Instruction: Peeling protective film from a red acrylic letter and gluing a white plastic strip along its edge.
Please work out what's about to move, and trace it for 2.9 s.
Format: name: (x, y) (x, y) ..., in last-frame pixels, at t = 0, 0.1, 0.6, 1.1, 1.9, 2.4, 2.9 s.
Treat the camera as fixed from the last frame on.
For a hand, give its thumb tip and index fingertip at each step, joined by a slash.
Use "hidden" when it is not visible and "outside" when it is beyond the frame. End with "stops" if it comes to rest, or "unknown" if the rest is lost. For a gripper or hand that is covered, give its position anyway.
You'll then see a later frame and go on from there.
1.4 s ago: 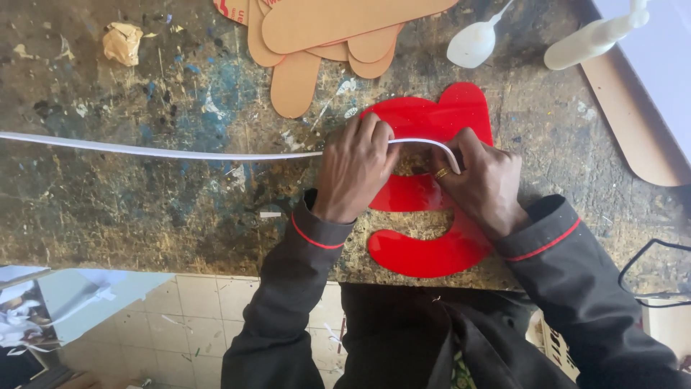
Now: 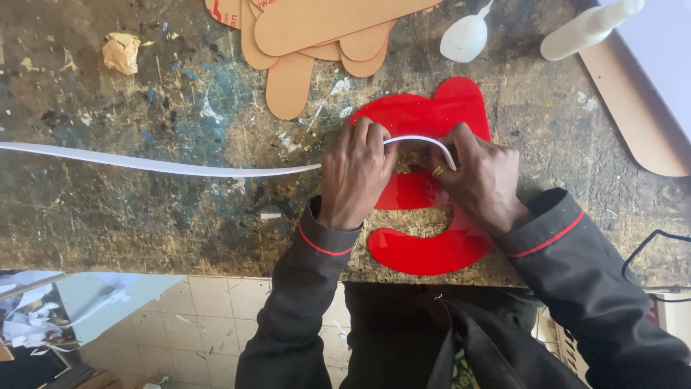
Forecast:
right hand: (435, 152)/(450, 150) (435, 150)/(450, 151) (434, 152)/(449, 152) (426, 149)/(447, 153) (428, 161)/(445, 151) (425, 150)/(427, 137) (433, 146)/(429, 138)

